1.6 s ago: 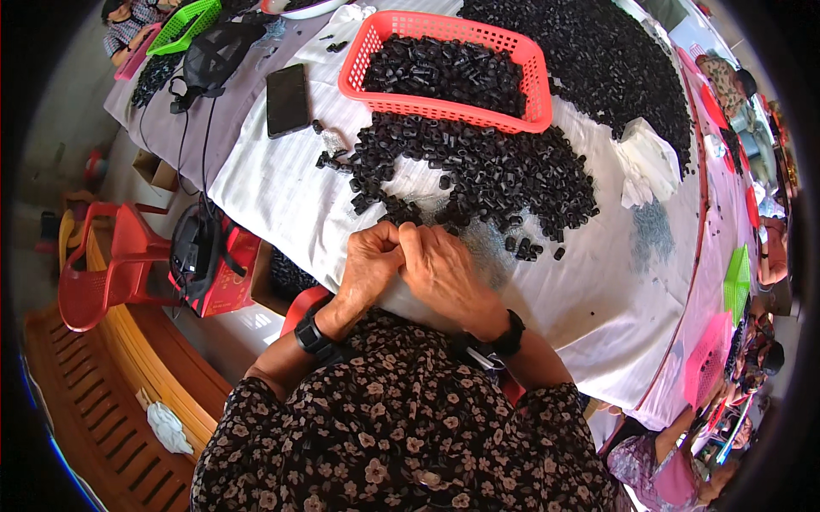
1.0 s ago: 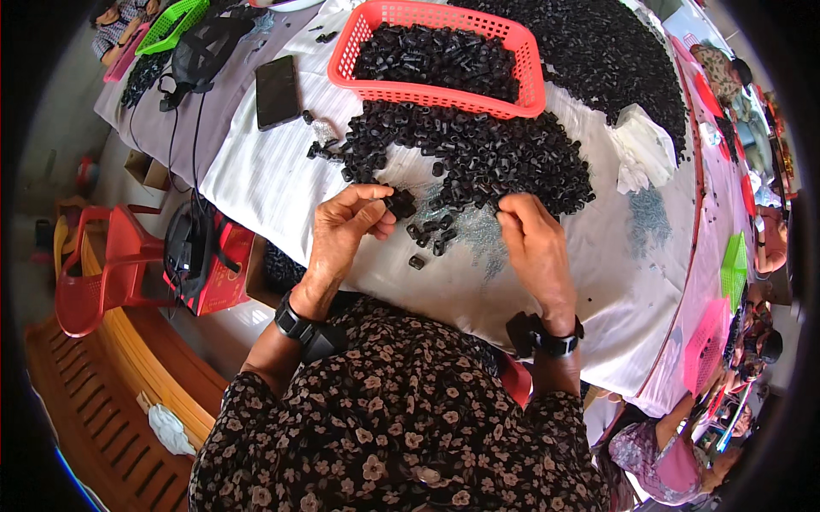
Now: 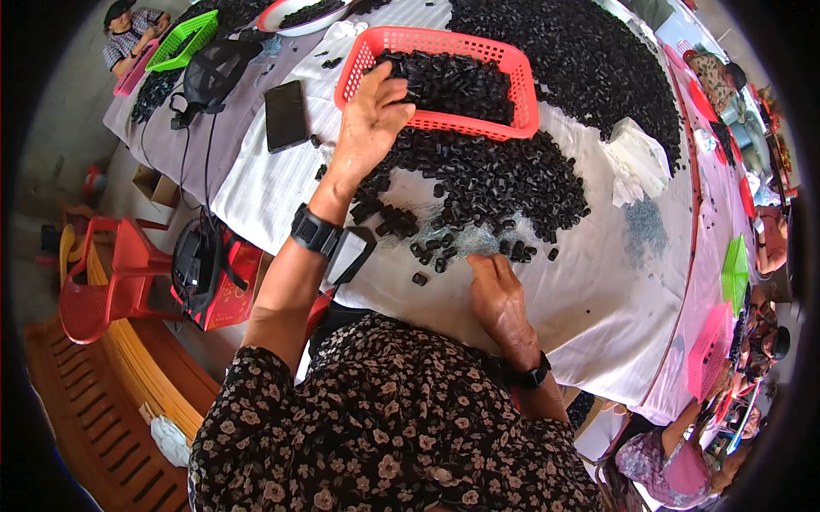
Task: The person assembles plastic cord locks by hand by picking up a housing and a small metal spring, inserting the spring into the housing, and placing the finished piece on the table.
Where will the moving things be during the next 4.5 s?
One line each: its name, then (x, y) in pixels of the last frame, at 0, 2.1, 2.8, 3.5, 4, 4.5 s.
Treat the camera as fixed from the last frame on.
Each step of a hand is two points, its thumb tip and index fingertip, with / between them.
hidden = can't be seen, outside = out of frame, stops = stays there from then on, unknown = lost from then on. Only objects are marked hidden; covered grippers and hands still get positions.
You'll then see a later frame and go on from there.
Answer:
black plastic cord lock housing: hidden (413, 260) (410, 252) (413, 258) (454, 245) (458, 271)
left hand: (407, 101)/(395, 76) (411, 264)/(417, 252) (405, 260)/(411, 248) (410, 262)/(411, 253) (395, 216)/(403, 181) (148, 326)/(90, 320)
right hand: (481, 278)/(474, 258) (426, 256)/(427, 251) (426, 253)/(419, 243) (427, 259)/(426, 253) (457, 249)/(463, 244) (467, 275)/(473, 272)

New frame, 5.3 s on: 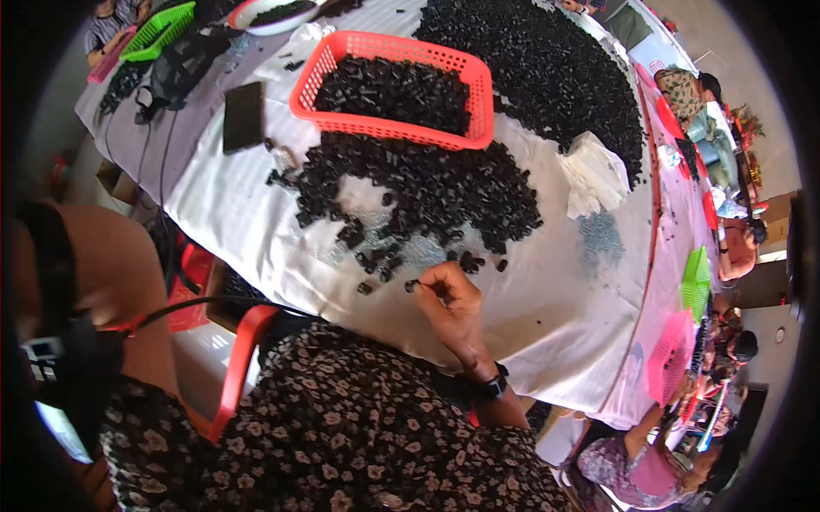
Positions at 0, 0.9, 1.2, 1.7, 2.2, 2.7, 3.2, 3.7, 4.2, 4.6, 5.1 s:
black plastic cord lock housing: (411, 285) (406, 290) (408, 288) (407, 291) (404, 284) (400, 298) (409, 278) (368, 280) (308, 254) (279, 243) (289, 249)
left hand: (161, 322)/(113, 288) (120, 172)/(112, 129) (139, 198)/(134, 156) (152, 166)/(177, 123) (267, 104)/(298, 92) (210, 28)/(274, 23) (239, 125)/(274, 108) (368, 288)/(376, 280) (307, 260)/(311, 254) (277, 247)/(283, 240) (285, 251)/(292, 244)
right hand: (419, 286)/(425, 283) (423, 289)/(428, 284) (418, 290)/(422, 286) (415, 294)/(420, 290) (412, 288)/(417, 287) (409, 300)/(413, 297) (420, 282)/(426, 277) (382, 283)/(381, 275) (396, 253)/(390, 247) (403, 219)/(401, 216) (357, 222)/(360, 216)

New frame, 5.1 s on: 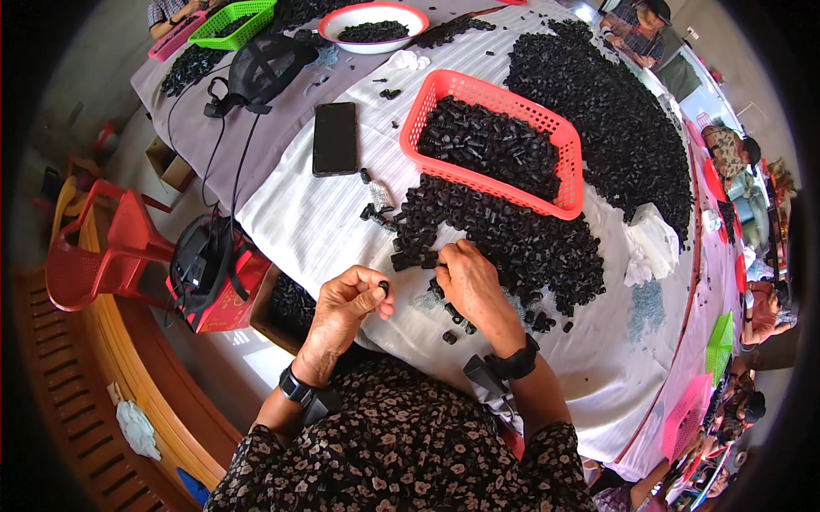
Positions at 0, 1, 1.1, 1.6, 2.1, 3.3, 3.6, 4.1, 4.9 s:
black plastic cord lock housing: (383, 287) (428, 296) (429, 296) (433, 299) hidden (441, 246) (459, 111) hidden hidden
left hand: (380, 288)/(386, 282) (427, 303)/(429, 296) (428, 304)/(430, 297) (433, 304)/(434, 297) (435, 309)/(430, 308) (440, 243)/(444, 238) (464, 111)/(456, 114) (439, 340)/(451, 330) (437, 338)/(445, 331)
right hand: (444, 266)/(448, 261) (449, 289)/(440, 285) (452, 290)/(443, 282) (450, 297)/(445, 285) (437, 314)/(434, 291) (500, 303)/(510, 285) (500, 324)/(500, 319) (489, 326)/(485, 317) (489, 322)/(489, 321)

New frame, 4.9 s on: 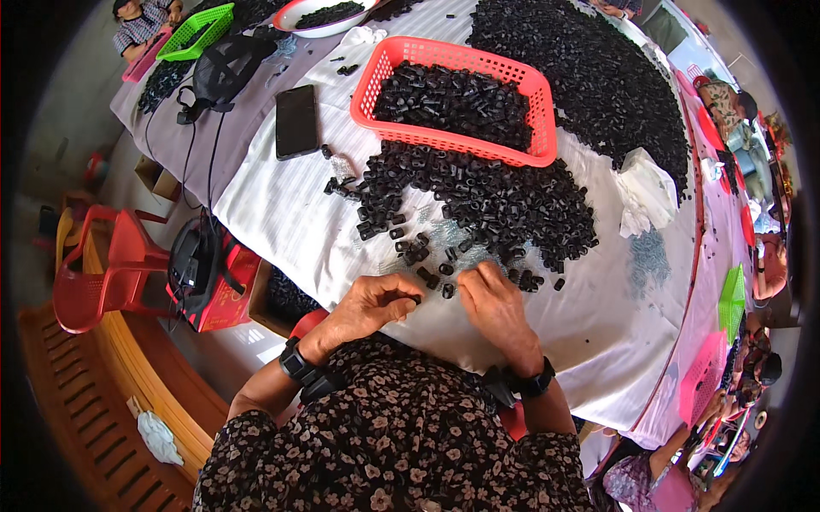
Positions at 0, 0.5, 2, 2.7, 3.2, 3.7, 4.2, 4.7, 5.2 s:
black plastic cord lock housing: (416, 300) (410, 294) (429, 285) (429, 287) (435, 301) (434, 308) (434, 308) (428, 317) (413, 348)
small metal spring: hidden hidden (452, 283) (444, 286) (439, 298) (439, 307) (437, 309) hidden hidden
left hand: (413, 307)/(422, 299) (408, 300)/(416, 291) (430, 291)/(435, 281) (422, 286)/(425, 281) (429, 304)/(433, 299) (430, 310)/(434, 306) (429, 310)/(432, 308) (427, 318)/(432, 315) (411, 345)/(417, 342)
right hand: (469, 287)/(469, 285) (454, 301)/(454, 297) (460, 282)/(459, 284) (452, 284)/(455, 277) (450, 293)/(449, 290) (442, 304)/(447, 301) (443, 308)/(447, 304) (446, 318)/(444, 312) (452, 286)/(441, 274)

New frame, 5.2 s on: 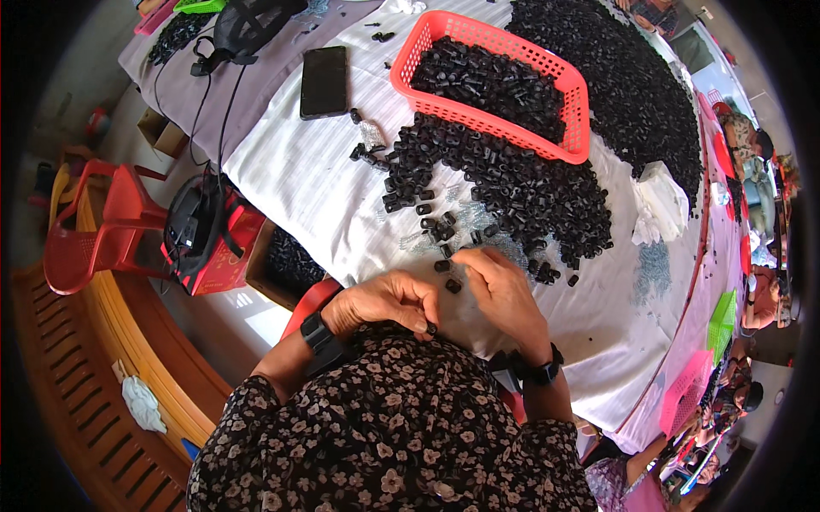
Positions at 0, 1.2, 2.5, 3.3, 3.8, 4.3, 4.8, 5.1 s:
black plastic cord lock housing: (430, 329) (435, 326) (436, 323) (442, 305) (449, 264) (459, 268) hidden hidden
left hand: (427, 326)/(433, 323) (429, 327)/(438, 324) (431, 323)/(439, 322) (437, 305)/(443, 304) (445, 269)/(448, 262) (451, 272)/(453, 266) (451, 260)/(447, 262) (448, 257)/(443, 262)
right hand: (474, 270)/(465, 257) (498, 233)/(497, 211) (469, 218)/(461, 204) (452, 193)/(454, 186) (476, 259)/(470, 246) (472, 265)/(469, 255) (458, 270)/(459, 251) (451, 269)/(454, 246)

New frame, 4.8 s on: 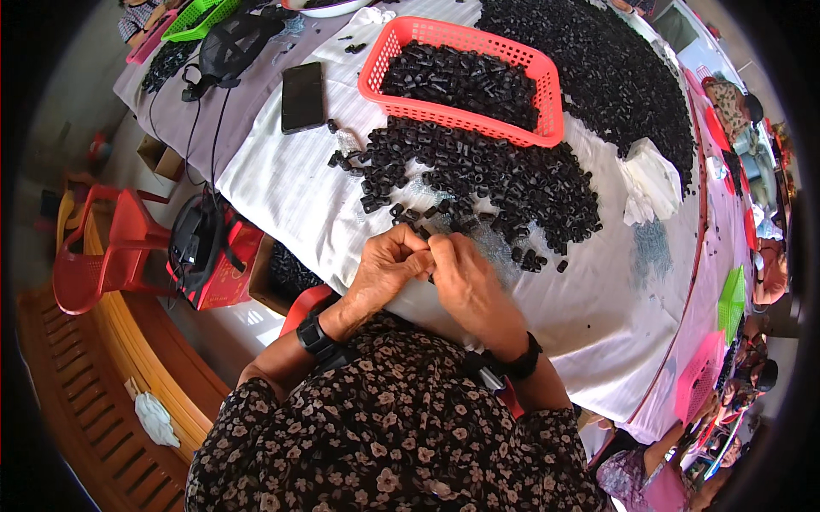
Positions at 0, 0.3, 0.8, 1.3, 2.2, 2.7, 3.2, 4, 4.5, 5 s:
black plastic cord lock housing: hidden hidden hidden (452, 244) (452, 244) (458, 245) (464, 246) (452, 258) stops
small metal spring: hidden hidden hidden hidden hidden hidden (489, 261) (456, 263) stops
left hand: (431, 254)/(427, 256) (429, 252)/(424, 257) (426, 244)/(422, 248) (414, 195)/(421, 186) (417, 217)/(416, 209) (448, 256)/(454, 245) (460, 246)/(463, 244) (444, 255)/(451, 253) (449, 270)/(452, 254) (446, 273)/(444, 260)
right hand: (438, 262)/(436, 243) (432, 263)/(431, 239) (428, 256)/(423, 239) (485, 253)/(493, 236) (484, 268)/(484, 258) (493, 268)/(489, 250) (494, 267)/(494, 260) (459, 271)/(463, 264) (462, 264)/(467, 256) (465, 266)/(469, 254)

